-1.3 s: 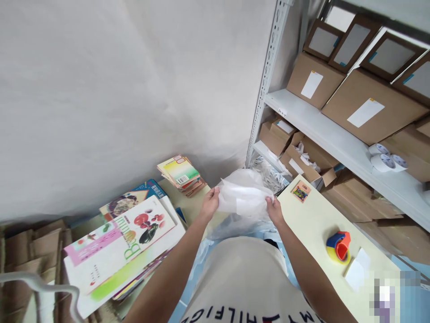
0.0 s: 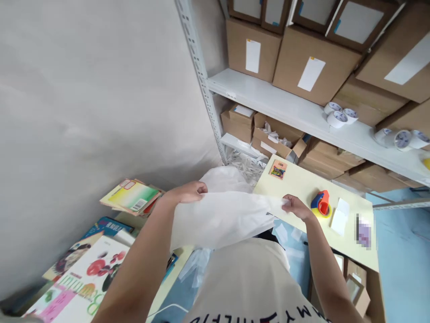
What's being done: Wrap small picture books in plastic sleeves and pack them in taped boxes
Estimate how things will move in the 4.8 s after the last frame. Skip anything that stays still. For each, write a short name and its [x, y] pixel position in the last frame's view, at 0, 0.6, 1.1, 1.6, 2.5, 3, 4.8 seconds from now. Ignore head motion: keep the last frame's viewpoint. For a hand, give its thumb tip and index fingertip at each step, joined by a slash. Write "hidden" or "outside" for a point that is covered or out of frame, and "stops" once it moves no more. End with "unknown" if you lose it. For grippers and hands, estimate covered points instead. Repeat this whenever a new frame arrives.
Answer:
small pink picture book: [278, 169] [278, 169] [278, 169] [278, 169] [278, 170] [300, 204] [295, 199]
translucent white plastic sleeve: [225, 217] [275, 197] [273, 204] [279, 203] stops
left hand: [202, 198]/[205, 196] [278, 204]/[281, 194] [273, 208]/[272, 194] [279, 211]/[274, 191] unknown
right hand: [281, 206]/[283, 202] [313, 202]/[317, 193] [289, 212]/[294, 199] [296, 213]/[300, 198] [279, 174]/[280, 172] [304, 212]/[306, 209] [292, 206]/[286, 206]

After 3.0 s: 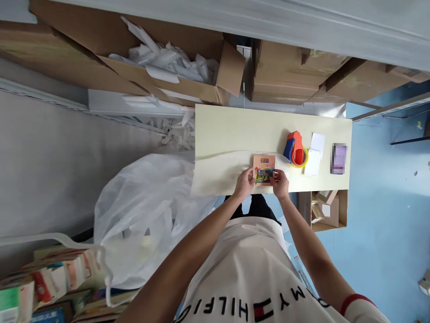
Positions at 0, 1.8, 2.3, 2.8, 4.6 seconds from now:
small pink picture book: [264, 170] [254, 173] [254, 171] [267, 172] [236, 159]
translucent white plastic sleeve: [239, 173] [235, 177] [233, 176] [252, 173] [237, 163]
right hand: [271, 178]/[273, 172] [252, 185]/[247, 180] [248, 192]/[247, 181] [271, 177]/[272, 170] [239, 183]/[245, 167]

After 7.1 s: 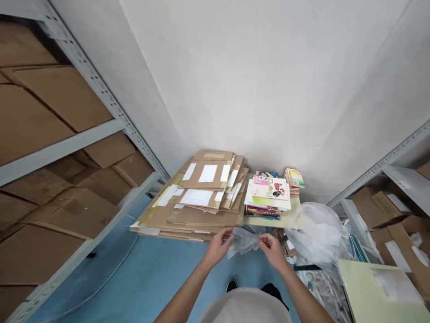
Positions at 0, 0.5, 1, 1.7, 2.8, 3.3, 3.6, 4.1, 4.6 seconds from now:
small brown cardboard box with white labels: [207, 171] [207, 171] [204, 173] [209, 186] outside outside outside outside outside
left hand: [233, 233]/[232, 230] [212, 187]/[212, 188] [204, 183]/[214, 185] [181, 195]/[181, 202] [405, 301]/[393, 287] [424, 294]/[405, 284] [417, 297]/[403, 292] [416, 310]/[426, 308] [420, 303]/[423, 296]
right hand: [257, 239]/[257, 238] [222, 190]/[225, 186] [218, 188]/[223, 183] [214, 217]/[219, 211] outside outside outside outside outside

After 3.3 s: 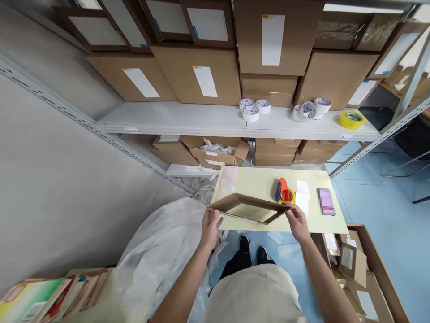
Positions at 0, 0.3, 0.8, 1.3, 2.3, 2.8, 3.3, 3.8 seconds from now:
small brown cardboard box with white labels: [250, 209] [246, 202] [249, 201] [244, 199] [252, 199] [251, 198] [240, 194] [244, 196]
left hand: [217, 210]/[217, 208] [223, 208]/[224, 208] [231, 212]/[232, 200] [228, 204]/[226, 194] [235, 199]/[237, 188] [249, 206]/[249, 193] [255, 198]/[243, 180] [255, 203]/[248, 183]
right hand: [287, 210]/[283, 204] [274, 196]/[273, 187] [270, 198]/[274, 192] [262, 203]/[264, 202] [264, 203]/[269, 192] [263, 205]/[268, 192] [272, 197]/[277, 187] [279, 194]/[282, 183]

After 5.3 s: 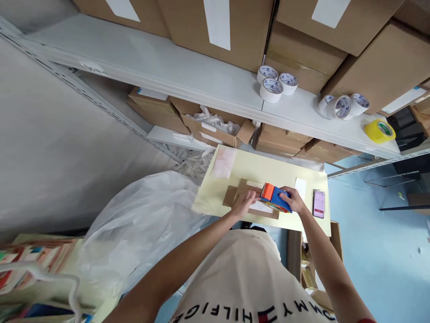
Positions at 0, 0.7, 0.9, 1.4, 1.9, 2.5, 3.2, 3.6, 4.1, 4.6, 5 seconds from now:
small brown cardboard box with white labels: [254, 200] [254, 200] [254, 200] [255, 202] [256, 201] [258, 201] [249, 196] [245, 196] [242, 195] [249, 196] [244, 198]
orange and blue tape dispenser: [275, 196] [274, 202] [270, 202] [262, 203] [262, 204] [273, 203] [282, 197] [287, 198] [282, 193] stops
left hand: [256, 192]/[260, 189] [255, 190]/[258, 197] [248, 192]/[247, 196] [233, 196]/[235, 197] unknown
right hand: [278, 193]/[275, 194] [276, 200]/[274, 198] [273, 201]/[273, 199] [262, 203]/[267, 200] [264, 202]/[266, 198] [274, 201]/[276, 200] [283, 195]/[282, 195] [289, 197]/[287, 196] [280, 194]/[283, 193] [276, 204]/[277, 187] [261, 216]/[266, 195]

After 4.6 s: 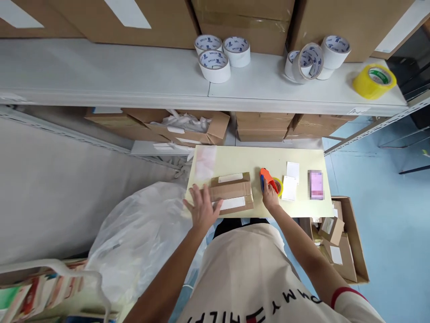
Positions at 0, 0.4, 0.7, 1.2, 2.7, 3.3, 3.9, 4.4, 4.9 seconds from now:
small brown cardboard box with white labels: [230, 195] [223, 198] [218, 200] [224, 193] [219, 206] [225, 204] [232, 198] [232, 200] [236, 197]
left hand: [221, 198]/[206, 185] [199, 209]/[205, 197] [180, 198]/[194, 185] [202, 190]/[205, 180] [211, 220]/[205, 186] [216, 214]/[204, 186] [221, 214]/[209, 186] [221, 214]/[210, 187] [204, 173]/[194, 168]
right hand: [266, 195]/[265, 177] [249, 212]/[250, 190] [251, 189]/[253, 183] unknown

